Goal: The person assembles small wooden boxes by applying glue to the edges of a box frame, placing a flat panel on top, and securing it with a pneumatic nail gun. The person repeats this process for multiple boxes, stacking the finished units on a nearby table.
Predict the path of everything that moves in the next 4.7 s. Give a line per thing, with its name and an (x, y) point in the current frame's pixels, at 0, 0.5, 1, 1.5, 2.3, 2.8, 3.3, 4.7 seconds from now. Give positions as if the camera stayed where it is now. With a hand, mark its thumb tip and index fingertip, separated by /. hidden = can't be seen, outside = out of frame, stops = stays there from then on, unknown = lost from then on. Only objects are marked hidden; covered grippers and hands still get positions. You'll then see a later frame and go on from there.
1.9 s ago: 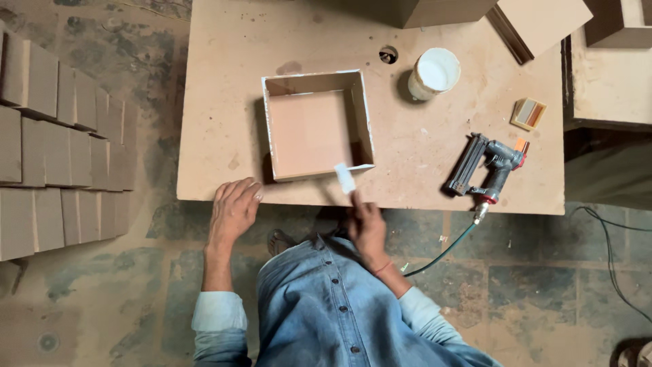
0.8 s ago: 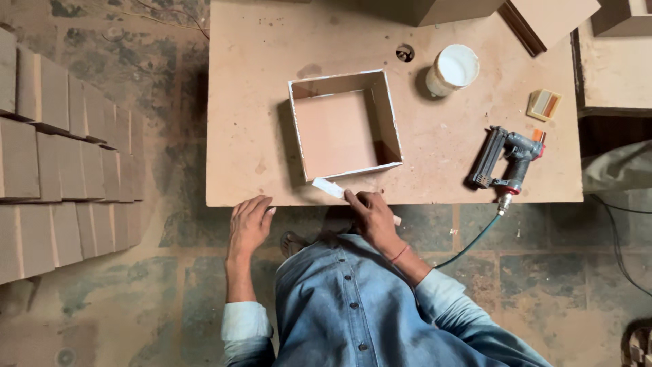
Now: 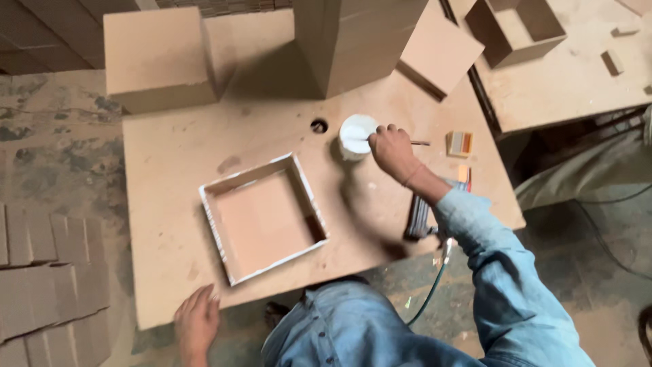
wooden glue stick: (389, 141) (405, 108) stops
square wooden box frame: (263, 218) (263, 218) (263, 218) (263, 218) (263, 218) (263, 218) (263, 218) (276, 214)
flat square wooden panel: (441, 49) (452, 45) (460, 62) (418, 137) (261, 227) (268, 218) (271, 214) (273, 215)
left hand: (215, 301)/(210, 287) (223, 287)/(215, 277) (197, 285)/(187, 278) (287, 255)/(267, 223) (274, 282)/(224, 245) (276, 264)/(233, 235) (274, 261)/(238, 237) (269, 264)/(240, 246)
right hand: (378, 145)/(380, 147) (403, 86)/(415, 70) (458, 111)/(465, 97) (450, 170)/(462, 166) (321, 224)/(325, 206) (317, 209)/(318, 190) (331, 218)/(333, 199) (342, 238)/(342, 226)

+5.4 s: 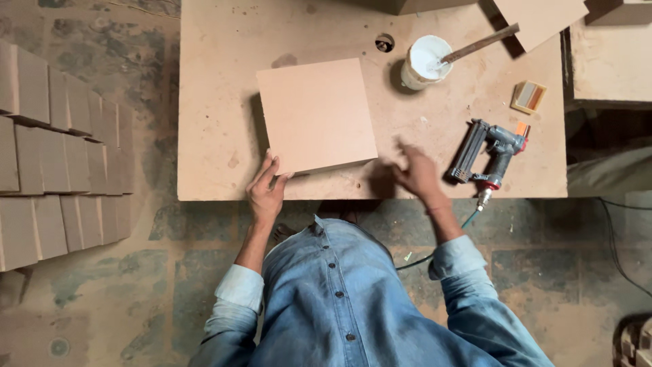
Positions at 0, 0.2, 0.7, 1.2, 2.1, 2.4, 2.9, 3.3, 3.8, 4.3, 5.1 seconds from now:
square wooden box frame: (317, 120) (313, 120) (310, 119) (298, 120) (303, 119) (303, 119) (302, 120) (309, 120) (311, 119) (302, 118) (318, 110)
flat square wooden panel: (317, 116) (313, 116) (310, 115) (299, 116) (305, 115) (305, 115) (303, 116) (309, 117) (310, 115) (299, 114) (328, 102)
grey and red pneumatic nail gun: (488, 154) (487, 146) (468, 160) (351, 174) (317, 183) (310, 182) (307, 185) (260, 192) (256, 190) (360, 191) (471, 144)
left hand: (287, 176)/(276, 160) (285, 175)/(275, 160) (282, 173)/(274, 159) (279, 170)/(272, 157) (287, 168)/(273, 152) (287, 168)/(273, 154) (286, 170)/(273, 154) (280, 172)/(278, 154) (283, 175)/(281, 153) (300, 137)/(299, 120) (392, 202)/(381, 206)
right hand: (397, 162)/(405, 143) (476, 155)/(498, 154) (467, 163)/(469, 163) (382, 189)/(387, 179) (361, 203)/(365, 188) (354, 201)/(362, 192) (353, 205)/(358, 190) (322, 212)/(327, 197) (320, 212)/(325, 196) (381, 211)/(389, 208) (443, 164)/(436, 164)

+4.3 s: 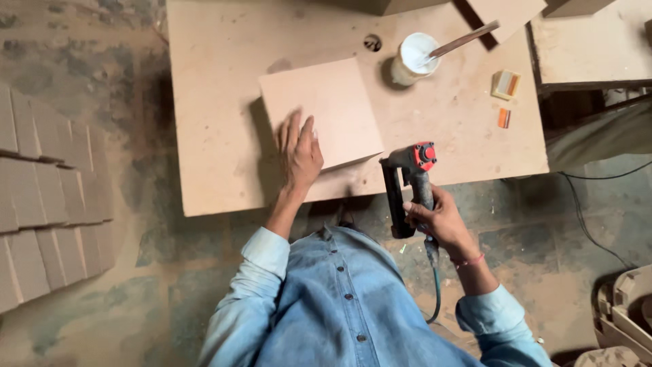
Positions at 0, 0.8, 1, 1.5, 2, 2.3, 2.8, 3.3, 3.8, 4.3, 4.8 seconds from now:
grey and red pneumatic nail gun: (410, 183) (420, 155) (421, 152) (419, 153) (420, 153) (422, 155) (419, 158) (421, 156) (416, 164) stops
orange strip of nails: (502, 117) (502, 117) (502, 117) (501, 115) (514, 121) (514, 126) (413, 141) (418, 132) (413, 139) (415, 135) hidden
left hand: (318, 139)/(316, 122) (405, 195)/(392, 200) (409, 197)/(398, 204) (412, 200)/(400, 206) (413, 202)/(401, 205) (411, 203)/(400, 207) (409, 207)/(400, 210) (408, 213)/(396, 216) (400, 212)/(380, 206) (399, 204)/(379, 196) (402, 188)/(382, 183)
right hand: (405, 203)/(411, 199) (443, 155)/(436, 156) (485, 130)/(487, 132) (493, 126)/(492, 124) (503, 127)/(502, 126) (493, 131)/(502, 129) (408, 147)/(407, 147) (425, 146)/(422, 135) (425, 155)/(413, 139) (425, 157)/(414, 138) (430, 154)/(440, 130)

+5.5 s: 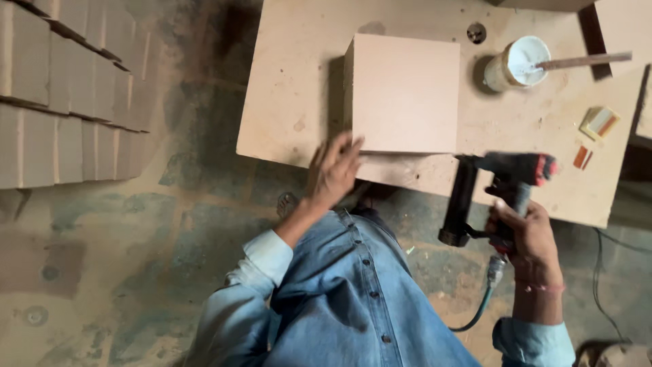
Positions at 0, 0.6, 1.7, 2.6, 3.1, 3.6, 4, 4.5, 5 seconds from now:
square wooden box frame: (401, 96) (397, 89) (399, 85) (358, 92) (324, 79) (318, 86) (321, 83) (335, 85) (340, 84)
flat square wooden panel: (405, 94) (402, 85) (405, 81) (360, 86) (324, 75) (318, 82) (321, 79) (337, 78) (342, 78)
grey and red pneumatic nail gun: (496, 194) (394, 160) (391, 163) (441, 188) (472, 129) (442, 99) (439, 101) (427, 121) (414, 137)
left hand: (359, 161)/(360, 140) (337, 148)/(358, 126) (336, 146)/(360, 125) (351, 79)/(326, 46) (394, 101)/(401, 63) (387, 108)/(397, 73) (393, 112)/(400, 66) (354, 148)/(340, 114) (353, 156)/(346, 127)
right hand: (495, 203)/(494, 206) (383, 174)/(395, 181) (382, 175)/(395, 181) (434, 201)/(440, 187) (465, 140)/(472, 135) (439, 116)/(447, 109) (438, 121)/(443, 111) (428, 141)/(429, 128) (420, 160)/(418, 143)

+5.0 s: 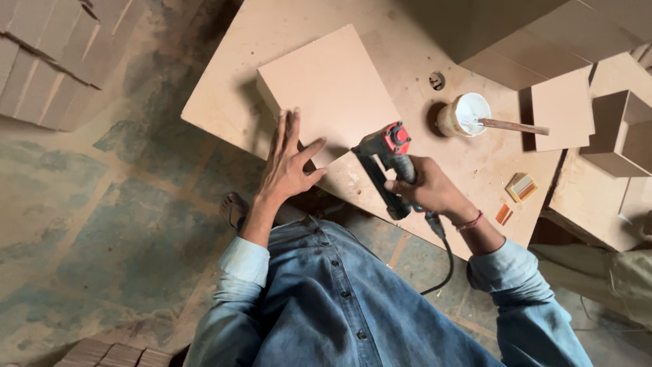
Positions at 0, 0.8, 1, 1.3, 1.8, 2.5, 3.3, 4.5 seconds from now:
square wooden box frame: (328, 102) (331, 101) (332, 101) (332, 101) (308, 63) (345, 103) stops
flat square wooden panel: (331, 97) (334, 96) (335, 96) (335, 96) (310, 57) (349, 100) stops
grey and red pneumatic nail gun: (387, 165) (377, 172) (376, 171) (398, 172) (427, 218) (428, 170) (423, 171) (402, 174)
left hand: (324, 171)/(324, 142) (327, 170)/(327, 146) (331, 171)/(327, 145) (321, 164)/(318, 142) (316, 38)/outside (377, 149)/(386, 136) (368, 150)/(373, 130) (344, 156)/(343, 129)
right hand: (389, 187)/(388, 172) (377, 191)/(375, 177) (377, 191)/(374, 175) (393, 189)/(399, 184) (419, 224)/(424, 224) (420, 182)/(426, 184) (415, 181)/(421, 183) (396, 189)/(398, 181)

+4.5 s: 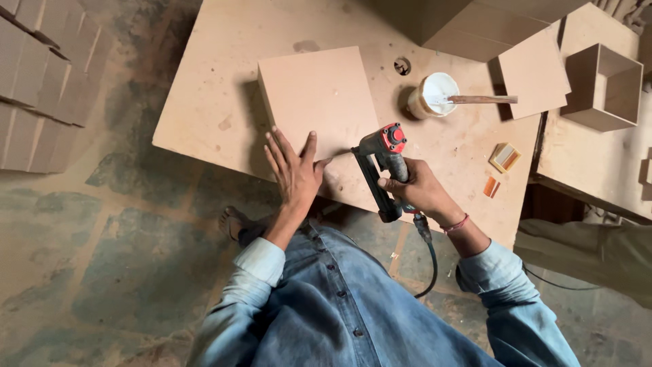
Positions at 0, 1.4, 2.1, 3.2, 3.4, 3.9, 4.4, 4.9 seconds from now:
square wooden box frame: (317, 110) (326, 102) (319, 89) (319, 91) (320, 91) (321, 91) (321, 92) (325, 95)
flat square wooden panel: (320, 106) (330, 99) (322, 85) (322, 87) (322, 87) (324, 87) (324, 88) (328, 91)
grey and red pneumatic nail gun: (383, 167) (360, 182) (401, 168) (398, 152) (398, 152) (372, 152) (347, 153) (345, 156)
left hand: (325, 159)/(317, 133) (292, 132)/(283, 111) (294, 151)/(284, 130) (288, 146)/(284, 127) (288, 146)/(285, 127) (284, 144)/(287, 127) (282, 142)/(289, 128) (284, 143)/(291, 130)
right hand: (380, 183)/(381, 174) (361, 199)/(362, 189) (396, 179)/(402, 182) (391, 164)/(401, 168) (390, 163)/(400, 167) (368, 167)/(374, 163) (346, 170)/(351, 163) (347, 173)/(349, 163)

